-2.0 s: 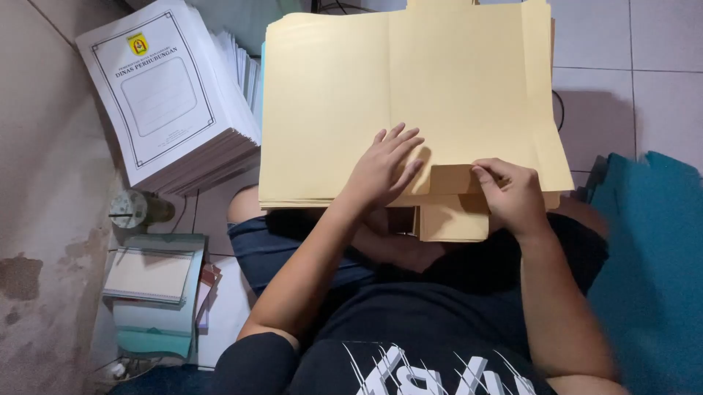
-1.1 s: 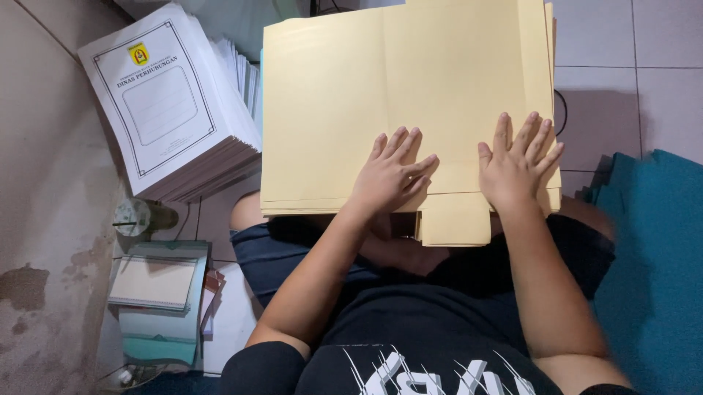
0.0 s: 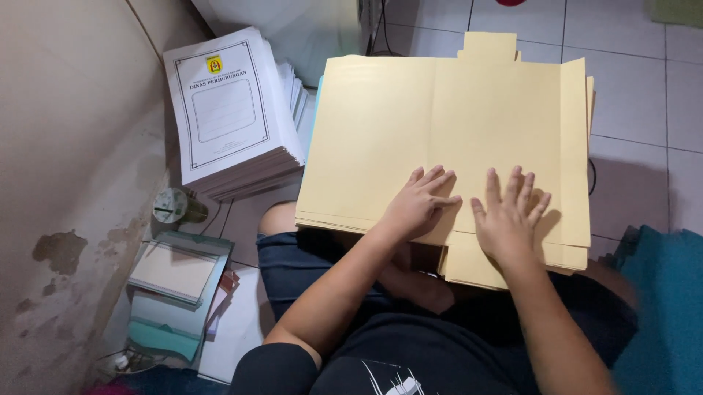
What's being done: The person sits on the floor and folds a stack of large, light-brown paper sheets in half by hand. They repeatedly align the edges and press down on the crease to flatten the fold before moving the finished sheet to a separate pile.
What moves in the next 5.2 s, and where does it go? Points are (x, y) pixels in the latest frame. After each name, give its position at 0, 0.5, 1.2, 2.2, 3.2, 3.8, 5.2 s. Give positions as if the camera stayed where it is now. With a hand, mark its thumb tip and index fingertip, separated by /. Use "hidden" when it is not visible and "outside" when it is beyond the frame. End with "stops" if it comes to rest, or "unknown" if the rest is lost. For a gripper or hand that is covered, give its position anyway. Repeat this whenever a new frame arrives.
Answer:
light-brown paper folder sheet: (445, 145) (444, 144) (442, 146) (443, 142) (444, 148) (436, 148) (426, 138)
left hand: (444, 206)/(460, 201) (442, 210)/(460, 201) (441, 209)/(458, 201) (437, 209)/(456, 200) (479, 249)/(481, 206) (479, 243)/(481, 206) (395, 244)/(425, 275)
right hand: (472, 198)/(494, 167) (490, 196)/(511, 172) (454, 213)/(475, 187) (500, 194)/(525, 171) (558, 232)/(585, 212) (561, 233)/(557, 222) (552, 225)/(553, 215)

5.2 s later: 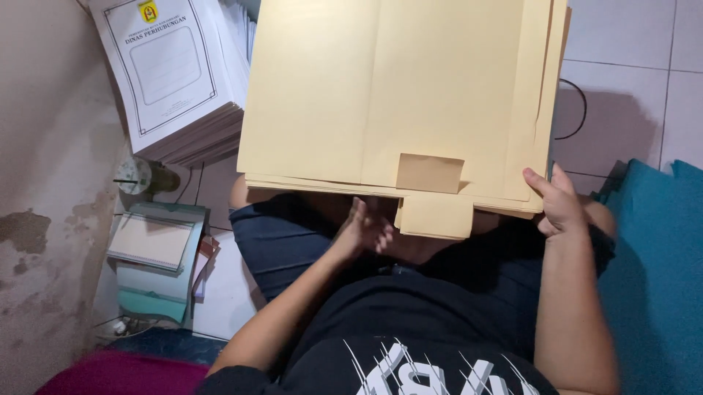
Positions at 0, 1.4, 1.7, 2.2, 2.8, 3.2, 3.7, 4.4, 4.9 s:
light-brown paper folder sheet: (390, 82) (385, 92) (383, 96) (385, 93) (386, 93) (387, 96) (384, 90) (388, 94) (385, 99)
left hand: (359, 202)/(392, 232) (413, 159)/(421, 129) (414, 159)/(420, 129) (415, 161)/(422, 129) (414, 160)/(421, 128) (417, 160)/(421, 128) (430, 192)/(433, 161) (417, 183)/(438, 160) (400, 193)/(429, 173)
right hand: (525, 170)/(528, 158) (443, 142)/(464, 113) (445, 141)/(462, 109) (421, 148)/(442, 120) (462, 142)/(481, 114) (461, 144)/(479, 115) (461, 146)/(488, 112) (535, 167)/(536, 155) (515, 174)/(537, 150)

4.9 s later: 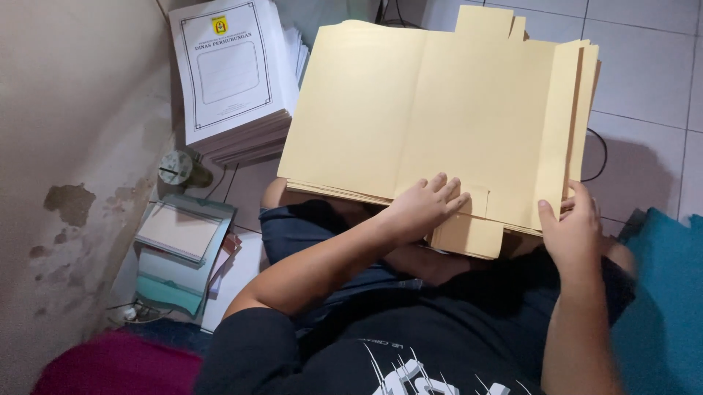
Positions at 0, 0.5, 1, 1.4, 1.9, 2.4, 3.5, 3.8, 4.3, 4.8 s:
light-brown paper folder sheet: (428, 123) (421, 119) (420, 116) (419, 117) (418, 116) (415, 116) (415, 118) (417, 116) (415, 115) (434, 121)
left hand: (433, 210)/(464, 194) (454, 209)/(459, 202) (508, 216)/(517, 181) (508, 215)/(518, 171) (513, 214)/(519, 168) (511, 216)/(515, 170) (511, 230)/(516, 171) (509, 232)/(516, 188) (503, 241)/(528, 218) (512, 211)/(534, 199)
right hand: (546, 204)/(567, 184) (515, 196)/(513, 188) (517, 182)/(523, 154) (520, 168)/(531, 138) (531, 93)/(548, 66) (527, 115)/(540, 87) (530, 93)/(544, 69) (531, 149)/(533, 131) (578, 165)/(546, 157) (630, 171)/(604, 159)

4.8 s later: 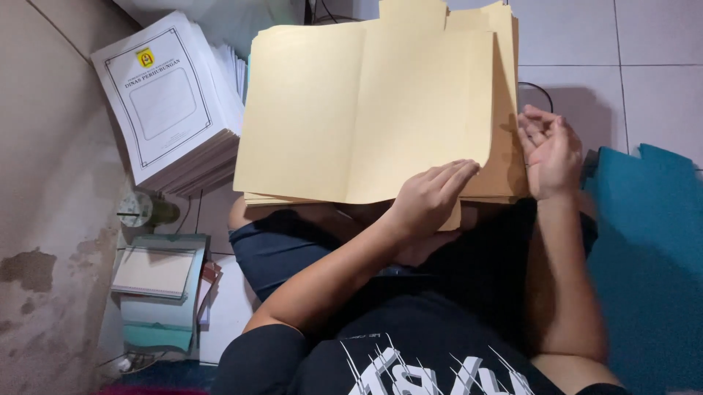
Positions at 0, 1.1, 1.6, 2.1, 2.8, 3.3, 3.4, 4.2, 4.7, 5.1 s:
light-brown paper folder sheet: (365, 112) (403, 104) (396, 112) (390, 116) (394, 111) (400, 111) (403, 110) (399, 114) (392, 116) (397, 114)
left hand: (458, 183)/(475, 167) (294, 86)/(295, 101) (383, 145)/(343, 100) (349, 113)/(324, 87) (358, 107)/(339, 81) (343, 110)/(307, 91) (345, 115)/(310, 97) (368, 89)/(362, 65) (344, 144)/(310, 123) (372, 143)/(357, 117)
right hand: (561, 121)/(536, 114) (490, 70)/(484, 60) (446, 92)/(455, 65) (409, 65)/(419, 33) (378, 102)/(382, 69) (433, 66)/(438, 36) (446, 70)/(454, 40) (371, 88)/(363, 63) (449, 93)/(472, 58) (411, 141)/(428, 106)

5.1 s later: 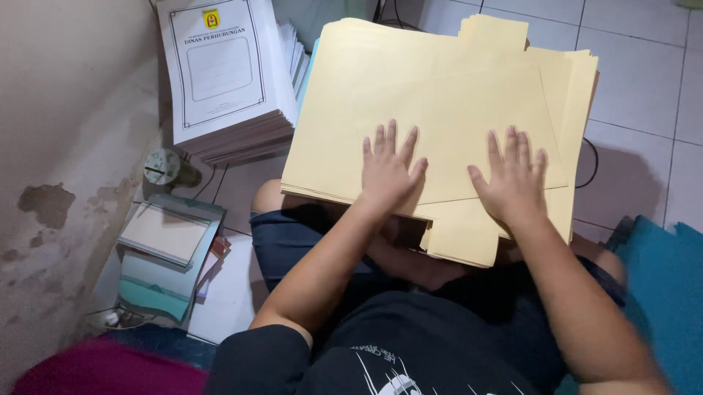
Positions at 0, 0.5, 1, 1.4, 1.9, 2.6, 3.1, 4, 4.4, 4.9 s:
light-brown paper folder sheet: (459, 137) (459, 135) (454, 137) (456, 137) (452, 141) (268, 58) (212, 66) (218, 71) stops
light-brown paper folder sheet: (412, 59) (412, 59) (412, 59) (412, 59) (412, 59) (412, 59) (412, 59) (412, 59) (412, 59) (442, 138)
left hand: (426, 160)/(416, 130) (404, 105)/(398, 79) (405, 174)/(387, 138) (402, 215)/(395, 170) (365, 193)/(365, 194) (187, 145)/(206, 139) (200, 133)/(176, 122) (194, 141)/(170, 129) (424, 220)/(430, 200) (436, 249)/(451, 211)
right hand: (468, 168)/(491, 136) (455, 95)/(459, 65) (514, 136)/(550, 107) (522, 154)/(556, 135) (588, 131)/(590, 123) (325, 106)/(336, 92) (278, 104)/(284, 75) (283, 133)/(287, 88) (471, 218)/(471, 196) (458, 245)/(469, 207)

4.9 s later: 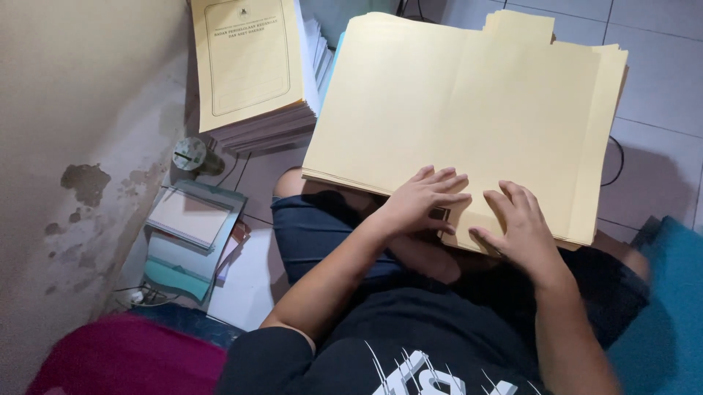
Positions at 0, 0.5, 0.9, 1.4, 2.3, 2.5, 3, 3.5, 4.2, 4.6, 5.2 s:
light-brown paper folder sheet: (461, 126) (458, 123) (458, 112) (459, 121) (463, 116) (463, 118) (463, 115) (464, 119) (468, 116) (424, 117) (420, 105)
left hand: (452, 235)/(469, 198) (453, 236)/(468, 199) (457, 211)/(464, 197) (456, 206)/(468, 192) (460, 175)/(477, 156) (462, 175)/(478, 155) (462, 176)/(478, 155) (462, 177)/(478, 156) (489, 198)/(518, 183) (473, 208)/(494, 186) (487, 214)/(518, 194)
right hand: (475, 231)/(488, 194) (476, 260)/(479, 195) (524, 199)/(525, 205) (466, 197)/(485, 169) (479, 179)/(504, 153) (481, 176)/(512, 149) (467, 172)/(487, 144) (485, 168)/(506, 143) (628, 207)/(631, 194) (535, 209)/(541, 178) (519, 188)/(528, 156)

